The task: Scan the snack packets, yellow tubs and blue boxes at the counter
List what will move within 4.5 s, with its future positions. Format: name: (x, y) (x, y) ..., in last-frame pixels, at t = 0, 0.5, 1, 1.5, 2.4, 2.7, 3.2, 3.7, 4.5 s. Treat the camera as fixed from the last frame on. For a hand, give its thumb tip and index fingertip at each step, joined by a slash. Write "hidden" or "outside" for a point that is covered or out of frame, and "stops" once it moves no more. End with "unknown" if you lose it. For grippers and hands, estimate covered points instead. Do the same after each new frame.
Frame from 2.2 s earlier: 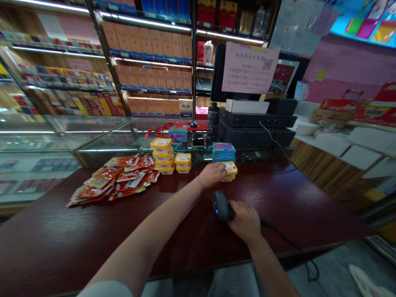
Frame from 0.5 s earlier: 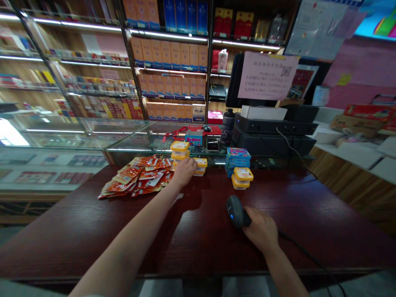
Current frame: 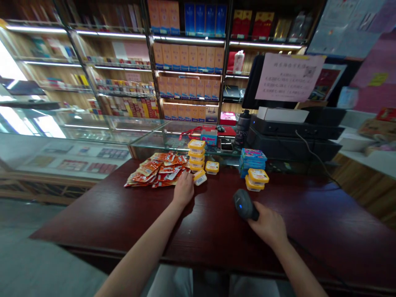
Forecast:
black handheld barcode scanner: (244, 205) (226, 204) (233, 206) (249, 212) (249, 212) (249, 212) (249, 213) (250, 214) (229, 203)
yellow-lidded tub: (200, 177) (200, 178) (199, 178) (214, 176) (262, 166) stops
yellow-lidded tub: (212, 167) (212, 167) (212, 167) (212, 167) (212, 167) (212, 167) (214, 166) (214, 174) (205, 178)
left hand: (193, 182)/(194, 179) (194, 183)/(194, 181) (194, 183)/(194, 179) (206, 180)/(208, 177) (255, 171)/(255, 170) (257, 173)/(259, 170) (213, 170)/(213, 171) (209, 176)/(210, 176) (199, 183)/(200, 181)
right hand: (250, 215)/(249, 209) (222, 216)/(223, 207) (235, 218)/(236, 211) (259, 222)/(255, 213) (261, 222)/(257, 213) (261, 222)/(257, 213) (261, 224)/(256, 213) (261, 225)/(256, 213) (228, 213)/(230, 205)

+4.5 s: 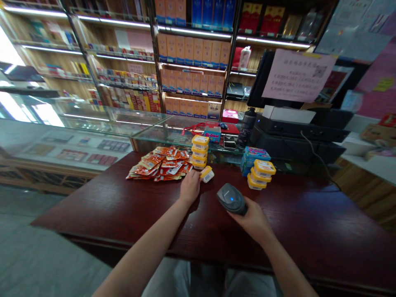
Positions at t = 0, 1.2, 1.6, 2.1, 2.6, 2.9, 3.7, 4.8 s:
black handheld barcode scanner: (232, 200) (251, 209) (250, 208) (250, 208) (249, 211) (248, 212) (250, 209) (231, 199)
yellow-lidded tub: (207, 174) (218, 173) (263, 152) (270, 156) (267, 158) stops
yellow-lidded tub: (200, 141) (200, 141) (200, 141) (200, 141) (199, 139) (199, 140) (204, 170) (204, 172)
left hand: (201, 179)/(202, 176) (211, 175)/(214, 173) (255, 157)/(258, 155) (262, 160)/(264, 160) (216, 153)/(219, 148) (192, 144)/(196, 141) (197, 174)/(199, 173) (198, 177)/(198, 176)
right hand: (230, 209)/(232, 202) (261, 220)/(257, 210) (261, 219)/(257, 210) (261, 218)/(256, 210) (262, 223)/(255, 211) (261, 223)/(254, 211) (262, 220)/(255, 212) (232, 211)/(234, 205)

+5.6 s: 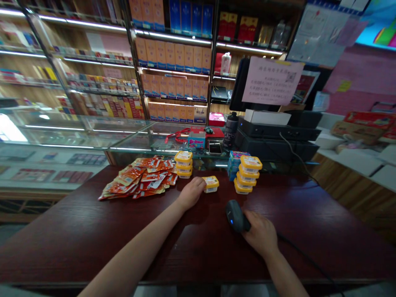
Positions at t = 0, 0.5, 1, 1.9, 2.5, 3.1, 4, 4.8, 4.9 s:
black handheld barcode scanner: (236, 216) (236, 216) (236, 216) (236, 218) (229, 210) (215, 211) (234, 214) stops
yellow-lidded tub: (210, 184) (219, 175) (222, 169) stops
yellow-lidded tub: (183, 158) (183, 158) (183, 158) (187, 162) (189, 184) (189, 184) (197, 183) (222, 164) (223, 164)
left hand: (203, 189)/(207, 188) (216, 181)/(215, 178) (217, 177)/(219, 170) (178, 167)/(183, 164) (182, 190)/(184, 188) (183, 191)/(184, 189) (190, 189)/(192, 187) (216, 169)/(220, 166) (217, 171)/(217, 163)
right hand: (247, 225)/(242, 216) (247, 226)/(242, 217) (247, 226)/(242, 217) (248, 227)/(242, 216) (233, 221)/(233, 215) (213, 223)/(214, 213) (243, 224)/(239, 215) stops

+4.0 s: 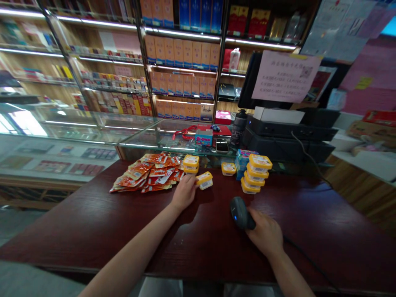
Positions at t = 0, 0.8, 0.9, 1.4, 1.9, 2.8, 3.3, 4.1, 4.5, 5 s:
black handheld barcode scanner: (241, 213) (239, 212) (239, 212) (239, 213) (239, 213) (239, 213) (239, 214) (240, 214) (240, 212) (215, 208)
yellow-lidded tub: (204, 180) (229, 162) (229, 162) (229, 162) stops
yellow-lidded tub: (191, 162) (191, 162) (191, 162) (191, 162) (191, 162) (191, 162) (191, 162) (191, 162) (191, 172) (191, 176)
left hand: (196, 185)/(199, 183) (223, 167)/(227, 163) (224, 169)/(224, 160) (229, 174)/(223, 163) (231, 173)/(225, 159) (230, 173)/(226, 158) (226, 176)/(221, 159) (185, 166)/(187, 164) (182, 180)/(184, 179) (185, 183)/(184, 181)
right hand: (250, 223)/(246, 214) (252, 223)/(245, 212) (250, 222)/(245, 212) (251, 222)/(245, 213) (251, 223)/(245, 213) (249, 223)/(245, 213) (251, 224)/(246, 213) (251, 224)/(245, 213) (250, 222)/(245, 212) (210, 222)/(213, 210)

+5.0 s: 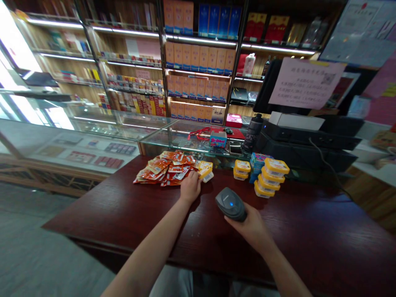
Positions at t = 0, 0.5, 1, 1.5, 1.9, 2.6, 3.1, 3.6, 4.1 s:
black handheld barcode scanner: (231, 205) (230, 206) (247, 205) (246, 202) (247, 202) (247, 204) (247, 204) (244, 202) (227, 201)
yellow-lidded tub: (207, 173) (207, 174) (214, 175) (239, 156) (245, 158) stops
yellow-lidded tub: (204, 166) (204, 166) (204, 166) (204, 166) (204, 166) (207, 163) (211, 168) (206, 174) (206, 173)
left hand: (201, 180)/(200, 177) (201, 179)/(200, 177) (207, 181)/(208, 178) (231, 159)/(234, 158) (238, 160)/(242, 159) (213, 169)/(216, 166) (208, 171)/(210, 171) (199, 177)/(202, 175) (201, 178)/(202, 177)
right hand: (226, 216)/(229, 206) (230, 217)/(231, 209) (255, 215)/(253, 206) (255, 213)/(253, 204) (256, 214)/(253, 204) (256, 214)/(254, 205) (256, 215)/(253, 205) (248, 212)/(249, 207) (224, 213)/(226, 204)

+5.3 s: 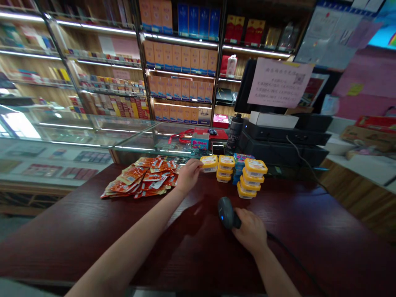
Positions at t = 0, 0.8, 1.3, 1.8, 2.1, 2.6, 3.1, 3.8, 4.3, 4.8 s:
black handheld barcode scanner: (227, 213) (226, 213) (228, 215) (230, 216) (230, 216) (230, 215) (229, 214) (201, 202) stops
yellow-lidded tub: (209, 163) (228, 154) stops
orange snack packet: (155, 177) (155, 177) (155, 177) (155, 177) (152, 180) (159, 175) (185, 179) stops
left hand: (200, 168)/(204, 167) (222, 158)/(225, 156) (179, 183)/(182, 180) (146, 185)/(151, 178) (144, 184)/(149, 179) (153, 177)/(155, 174) (181, 185)/(173, 176) (185, 188)/(183, 182) stops
right hand: (236, 224)/(233, 213) (236, 224)/(233, 214) (238, 226)/(234, 215) (237, 225)/(235, 216) (237, 225)/(235, 216) (238, 226)/(235, 215) (237, 224)/(235, 216) (194, 217)/(197, 206) unknown

